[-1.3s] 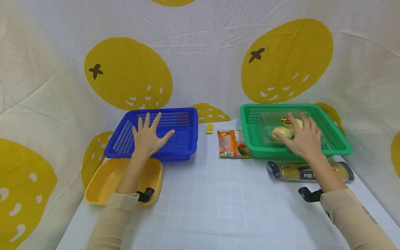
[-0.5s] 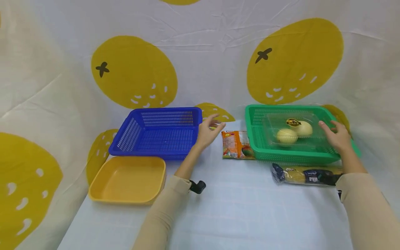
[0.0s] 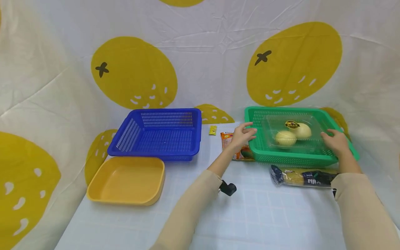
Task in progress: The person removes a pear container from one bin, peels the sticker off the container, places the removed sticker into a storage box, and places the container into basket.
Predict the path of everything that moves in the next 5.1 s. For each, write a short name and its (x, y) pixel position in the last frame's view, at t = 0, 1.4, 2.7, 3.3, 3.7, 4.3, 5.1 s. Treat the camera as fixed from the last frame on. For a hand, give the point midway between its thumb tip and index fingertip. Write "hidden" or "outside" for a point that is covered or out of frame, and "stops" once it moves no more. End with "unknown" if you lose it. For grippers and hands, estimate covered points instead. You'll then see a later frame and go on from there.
clear plastic container of pears: (292, 133) (292, 129) (279, 131) (255, 145) (236, 159) (221, 178) (224, 189)
black and gold sticker: (292, 124) (291, 120) (277, 121) (252, 134) (233, 148) (218, 168) (223, 179)
left hand: (256, 126) (273, 130) (250, 134) (223, 153) (203, 171) (187, 192) (193, 202)

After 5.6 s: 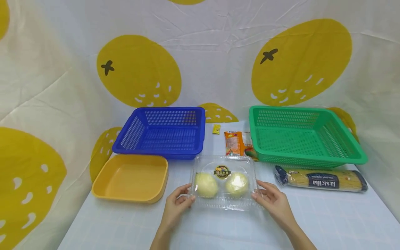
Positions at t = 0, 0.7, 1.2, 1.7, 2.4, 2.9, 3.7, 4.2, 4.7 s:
left hand: (192, 193) (193, 176) (212, 168) (219, 170) (219, 171) (221, 173) (221, 174) (223, 175) (221, 173)

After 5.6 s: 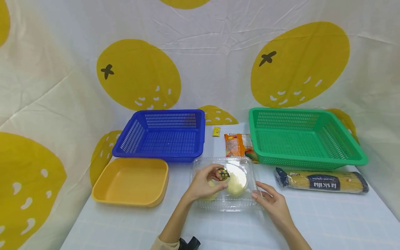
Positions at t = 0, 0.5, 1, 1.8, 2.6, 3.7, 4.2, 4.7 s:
left hand: (224, 176) (223, 177) (222, 178) (224, 182) (216, 174) (219, 177) stops

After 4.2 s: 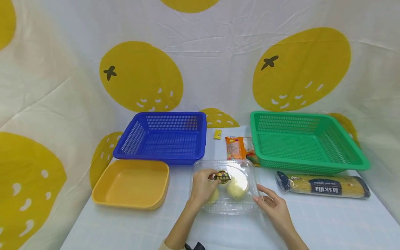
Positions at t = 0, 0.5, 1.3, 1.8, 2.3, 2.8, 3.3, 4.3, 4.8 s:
left hand: (220, 179) (220, 181) (220, 181) (223, 183) (222, 181) (222, 181) (223, 184) (224, 179) (230, 180)

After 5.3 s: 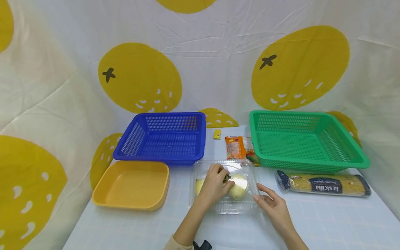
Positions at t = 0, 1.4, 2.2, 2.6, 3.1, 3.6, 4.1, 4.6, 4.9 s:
left hand: (231, 182) (232, 184) (221, 181) (222, 181) (223, 185) (223, 183) (196, 176) stops
right hand: (257, 193) (257, 193) (256, 193) (257, 193) (256, 193) (256, 193) (255, 185) (227, 176) (222, 180)

